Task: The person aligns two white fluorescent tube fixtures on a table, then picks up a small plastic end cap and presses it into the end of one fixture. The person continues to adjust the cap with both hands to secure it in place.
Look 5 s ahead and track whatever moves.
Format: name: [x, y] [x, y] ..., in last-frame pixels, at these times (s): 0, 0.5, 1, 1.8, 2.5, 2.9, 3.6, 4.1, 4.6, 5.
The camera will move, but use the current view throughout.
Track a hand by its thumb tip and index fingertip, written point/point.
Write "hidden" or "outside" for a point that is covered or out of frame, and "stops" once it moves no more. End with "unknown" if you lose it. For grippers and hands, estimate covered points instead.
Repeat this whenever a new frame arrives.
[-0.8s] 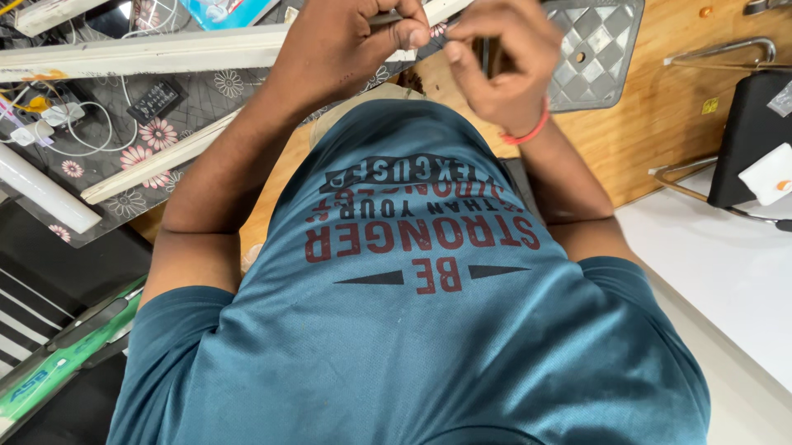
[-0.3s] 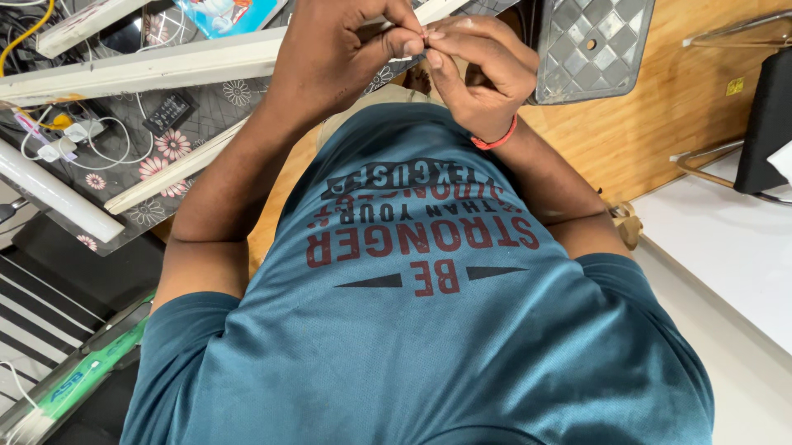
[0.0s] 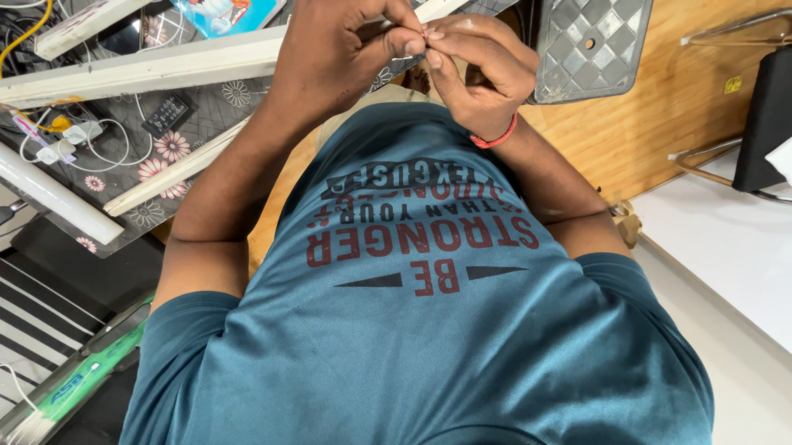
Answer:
long white tube light fixture: [192, 64] [189, 66] [182, 66] [181, 68] [188, 80] [180, 77] [200, 74] [187, 76] stops
left hand: [422, 41]/[417, 31] [427, 42]/[417, 33] [423, 37]/[416, 32] [423, 36]/[414, 30] [430, 50]/[408, 42] [424, 53]/[408, 37] [416, 49]/[410, 44] [414, 50]/[401, 45] stops
right hand: [429, 47]/[437, 40] [430, 48]/[436, 39] [427, 44]/[433, 39] [422, 43]/[426, 37] [438, 27]/[431, 24] [444, 44]/[439, 36] [455, 43]/[444, 32] [435, 44]/[431, 43] [443, 37]/[441, 24] [446, 27]/[439, 34]

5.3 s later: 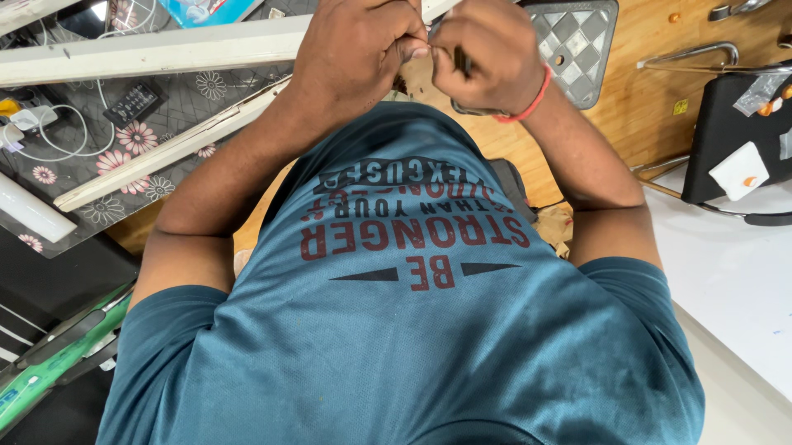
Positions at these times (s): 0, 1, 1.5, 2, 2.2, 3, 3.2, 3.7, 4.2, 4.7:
long white tube light fixture: [192, 49] [185, 58] [186, 61] [183, 59] [184, 60] [66, 84] [138, 60] [220, 6] outside outside
left hand: [424, 49]/[407, 43] [424, 53]/[408, 44] [425, 52]/[409, 49] [426, 48]/[408, 44] [426, 51]/[409, 44] [403, 50]/[391, 41] [401, 25]/[391, 22] outside [243, 127]/[252, 115] [242, 204]/[270, 195]
right hand: [445, 42]/[444, 40] [445, 41]/[446, 44] [450, 47]/[446, 48] [441, 41]/[441, 38] [441, 46]/[444, 42] [404, 76]/outside [354, 50]/outside [310, 1]/outside outside outside

